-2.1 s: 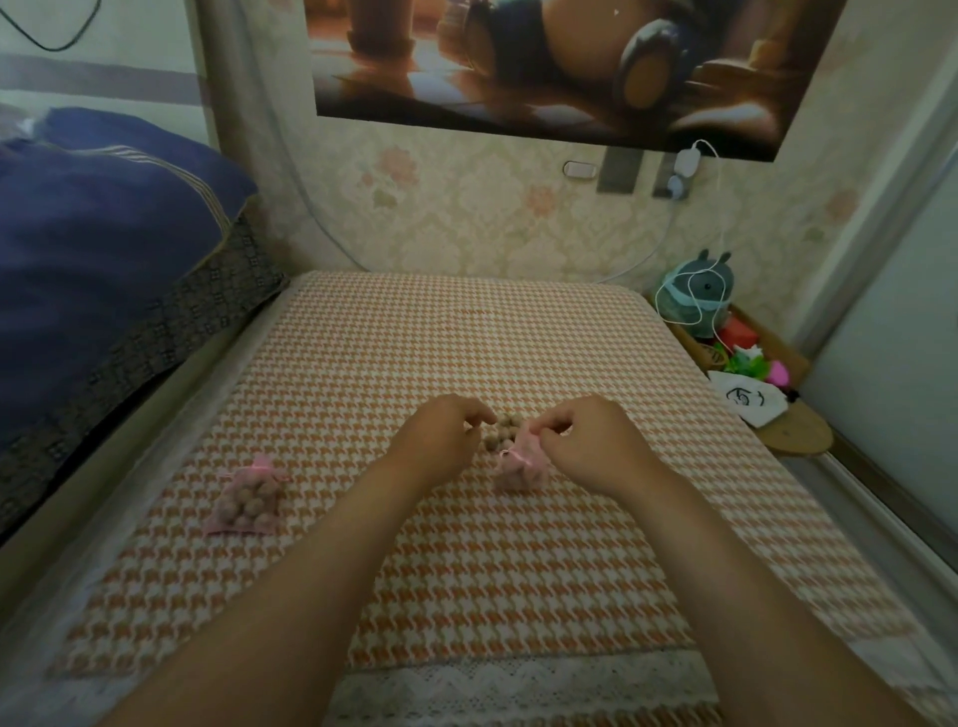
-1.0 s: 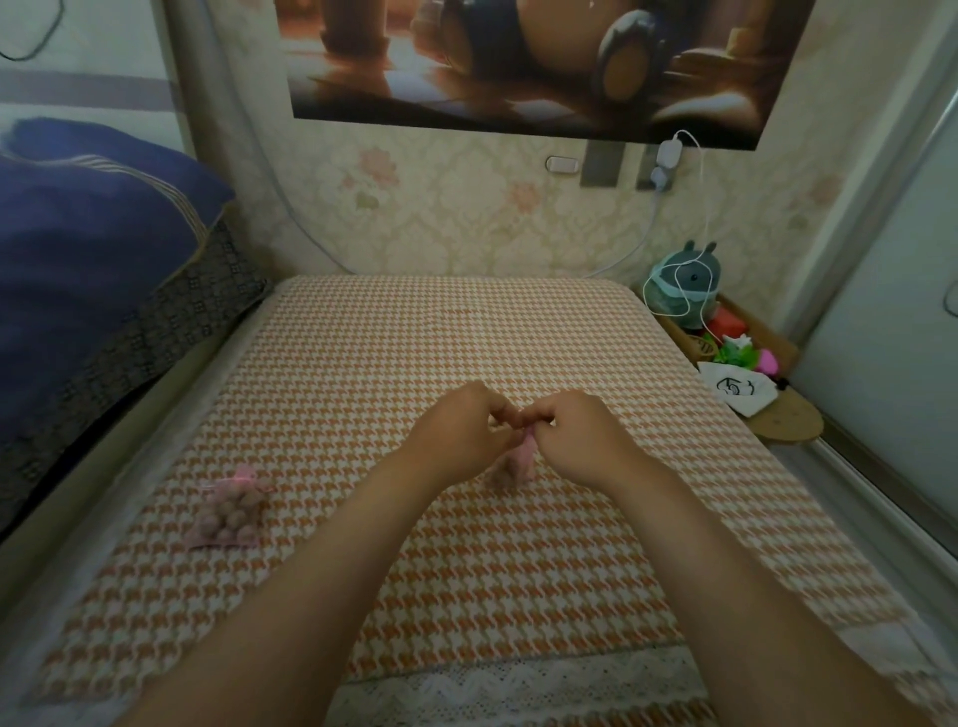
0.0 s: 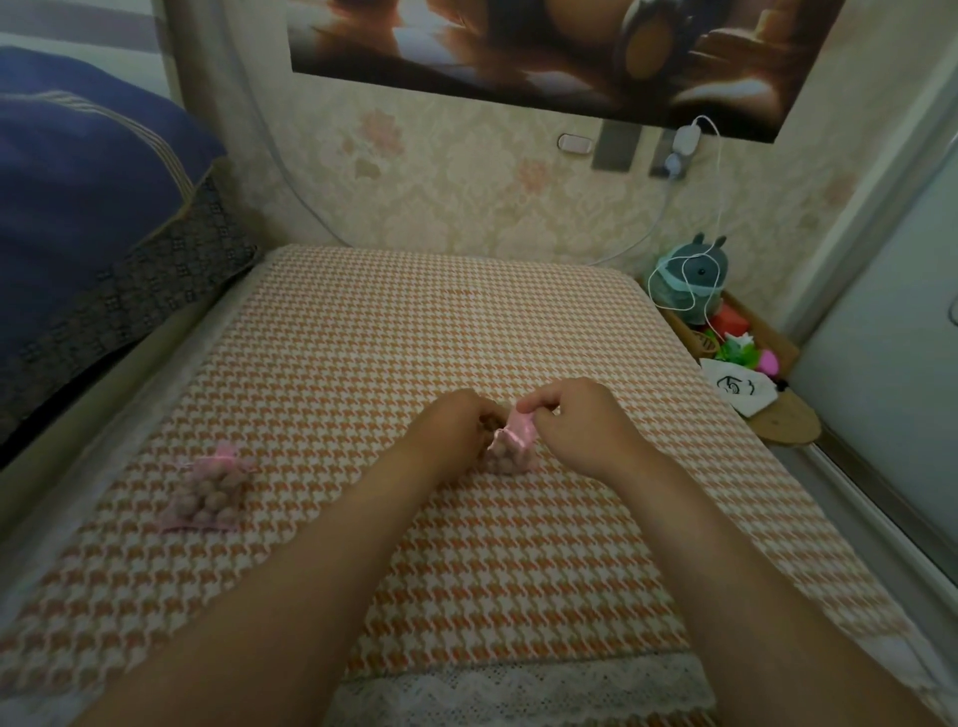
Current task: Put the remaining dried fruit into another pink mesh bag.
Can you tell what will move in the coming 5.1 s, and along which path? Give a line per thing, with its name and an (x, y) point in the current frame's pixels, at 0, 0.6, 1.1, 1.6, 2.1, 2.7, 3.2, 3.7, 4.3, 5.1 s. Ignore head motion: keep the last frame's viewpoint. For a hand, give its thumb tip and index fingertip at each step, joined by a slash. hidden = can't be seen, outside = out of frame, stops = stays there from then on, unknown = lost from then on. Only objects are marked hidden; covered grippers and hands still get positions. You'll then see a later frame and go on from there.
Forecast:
pink mesh drawstring bag: (512, 447) (513, 447) (517, 449) (512, 450) (457, 464) (450, 451) (448, 453) (440, 451) (446, 441) (455, 448)
left hand: (484, 429)/(513, 433) (505, 390)/(502, 385) (533, 411)/(534, 405) (492, 408)/(509, 409) (441, 417)/(465, 425) (439, 406)/(450, 413) (439, 406)/(457, 406) (433, 406)/(453, 406) (464, 458)/(458, 414) (456, 412)/(456, 415)
right hand: (547, 407)/(518, 406) (546, 411)/(519, 409) (538, 415)/(519, 414) (533, 414)/(510, 416) (484, 436)/(464, 441) (507, 441)/(503, 436) (473, 395)/(472, 388) (459, 409)/(434, 408) (455, 428)/(441, 426) (511, 421)/(497, 415)

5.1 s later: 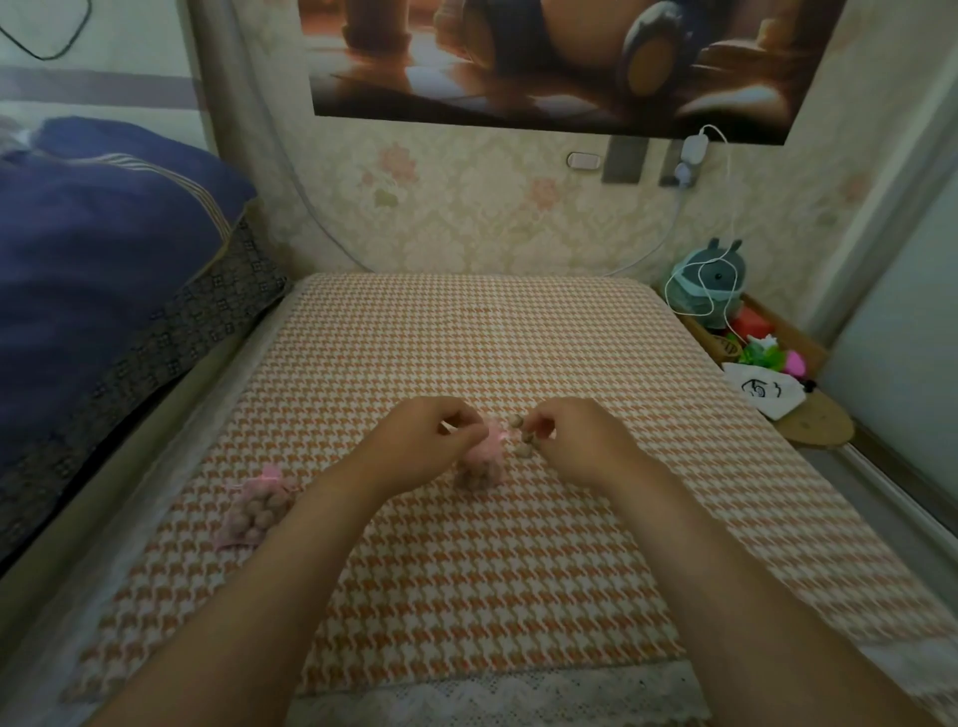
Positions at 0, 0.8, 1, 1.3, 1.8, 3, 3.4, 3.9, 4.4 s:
left hand: (483, 427)/(483, 429) (470, 429)/(484, 421) (473, 427)/(485, 423) (472, 429)/(490, 424) (470, 427)/(486, 420) (469, 428)/(487, 426) (462, 430)/(486, 421) (468, 428)/(487, 419) (470, 428)/(490, 418)
right hand: (536, 433)/(522, 429) (505, 403)/(501, 393) (478, 410)/(476, 403) (472, 423)/(470, 419) (503, 428)/(479, 429) (476, 411)/(481, 405) (492, 428)/(472, 426) (527, 417)/(515, 406) (520, 433)/(516, 429)

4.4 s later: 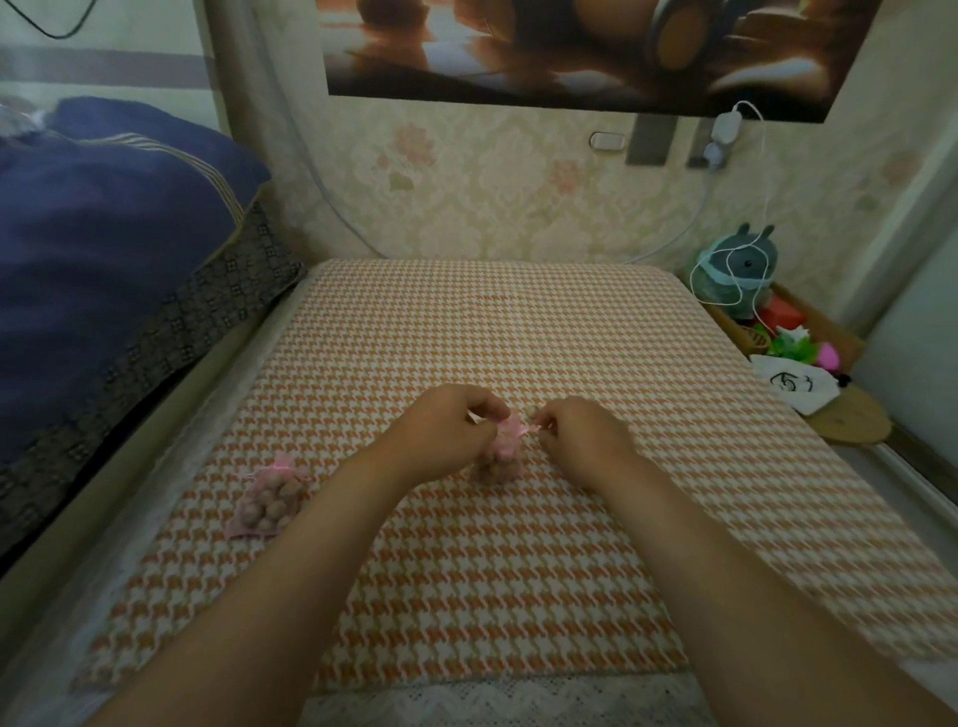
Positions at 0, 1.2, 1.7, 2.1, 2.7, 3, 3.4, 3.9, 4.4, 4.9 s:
pink mesh drawstring bag: (498, 454) (536, 453) (559, 442) (560, 442) (562, 443) (563, 441) (558, 439) (501, 441) (456, 475) (456, 463)
left hand: (487, 420)/(507, 410) (491, 392)/(514, 376) (531, 418)/(543, 417) (550, 385)/(544, 378) (561, 388)/(567, 382) (531, 414)/(554, 405) (539, 418)/(542, 425) (503, 387)/(499, 377) (466, 449)/(467, 439) (472, 459)/(476, 421)
right hand: (538, 426)/(534, 421) (549, 412)/(548, 439) (579, 403)/(565, 422) (581, 399)/(559, 412) (586, 404)/(563, 412) (584, 400)/(569, 427) (579, 397)/(558, 414) (521, 403)/(495, 413) (473, 434)/(451, 452) (456, 449)/(447, 441)

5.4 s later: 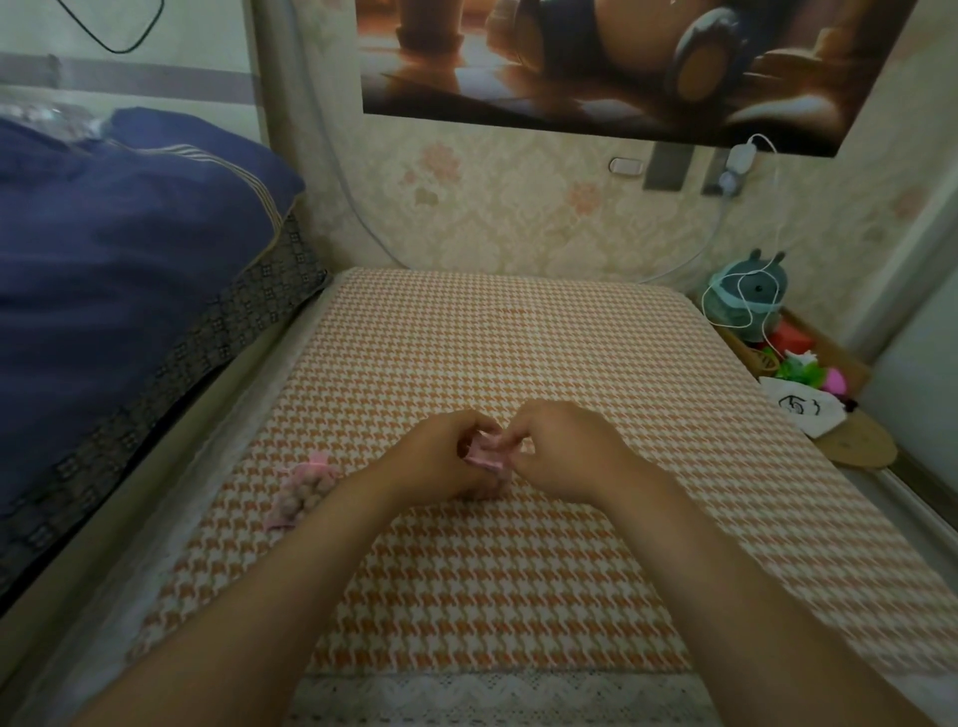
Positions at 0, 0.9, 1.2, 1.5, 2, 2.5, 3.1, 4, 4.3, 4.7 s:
pink mesh drawstring bag: (485, 468) (482, 466) (481, 469) (483, 464) (480, 465) (478, 468) (487, 502) (492, 503) (501, 505) (501, 504)
left hand: (499, 483)/(503, 436) (503, 473)/(503, 452) (503, 465)/(498, 456) (498, 467)/(490, 438) (439, 438)/(437, 450) (416, 444)/(404, 462) (449, 455)/(463, 462) (483, 459)/(495, 462) (484, 467)/(507, 465) (486, 459)/(499, 461)
right hand: (497, 451)/(492, 445) (499, 441)/(487, 441) (490, 440)/(490, 428) (505, 453)/(500, 453) (522, 444)/(522, 460) (543, 453)/(543, 464) (539, 452)/(525, 452) (485, 451)/(491, 438) (476, 468)/(497, 438) (489, 470)/(496, 469)

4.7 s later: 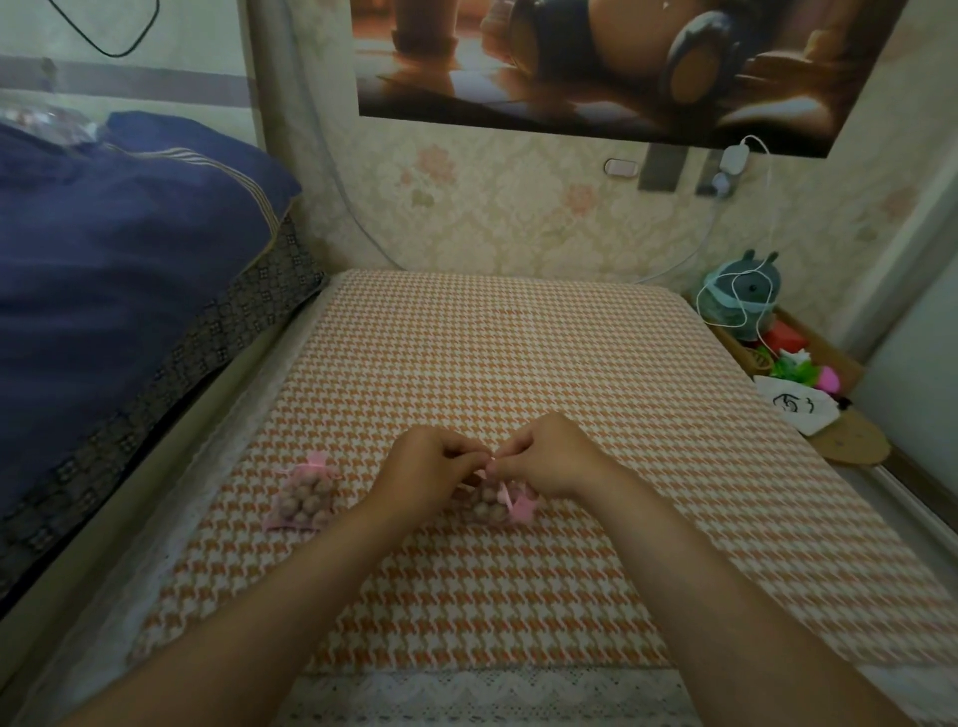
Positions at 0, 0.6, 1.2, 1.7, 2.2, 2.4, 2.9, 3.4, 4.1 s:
pink mesh drawstring bag: (498, 504) (493, 469) (463, 464) (465, 467) (463, 475) (465, 479) (466, 486) (477, 488) (472, 492)
left hand: (483, 459)/(495, 461) (492, 468)/(473, 457) (456, 443)/(444, 433) (452, 444)/(460, 435) (457, 443)/(443, 419) (461, 442)/(451, 404) (470, 449)/(470, 418) (475, 450)/(477, 452) (470, 463)/(469, 466)
right hand: (486, 470)/(492, 468) (511, 449)/(505, 454) (465, 445)/(472, 447) (467, 435)/(464, 441) (463, 443)/(460, 448) (459, 451)/(456, 450) (470, 442)/(465, 443) (485, 459)/(479, 463) (487, 454)/(485, 475)

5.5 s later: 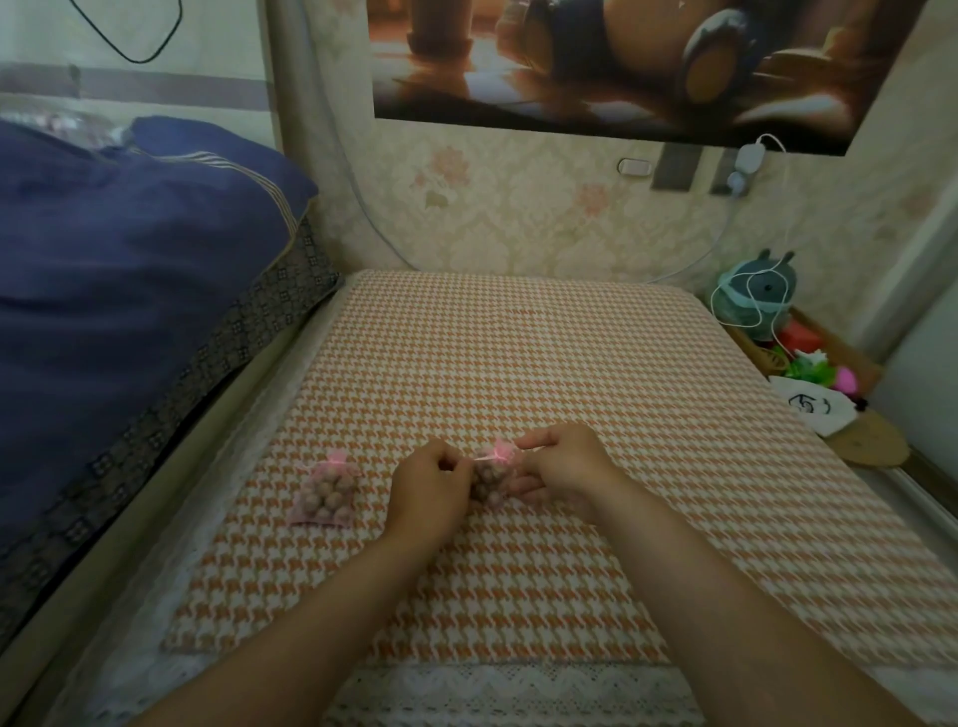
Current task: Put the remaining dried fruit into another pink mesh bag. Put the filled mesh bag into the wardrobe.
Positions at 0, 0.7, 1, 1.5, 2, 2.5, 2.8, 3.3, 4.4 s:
pink mesh drawstring bag: (493, 477) (484, 473) (452, 479) (513, 493) (517, 490) (526, 410) (633, 345) outside hidden
pink mesh bag of dried fruit: (326, 490) (326, 490) (380, 485) (471, 477) (484, 481) (493, 406) (594, 318) outside hidden
left hand: (466, 460)/(467, 473) (450, 462)/(452, 460) (365, 495)/(359, 457) (476, 490)/(474, 430) (484, 496)/(494, 458) (492, 428)/(507, 390) (589, 349)/(603, 315) outside unknown
right hand: (509, 457)/(516, 447) (475, 452)/(483, 449) (453, 490)/(446, 468) (508, 483)/(514, 497) (502, 520)/(492, 456) (517, 425)/(508, 388) (621, 355)/(614, 325) outside unknown

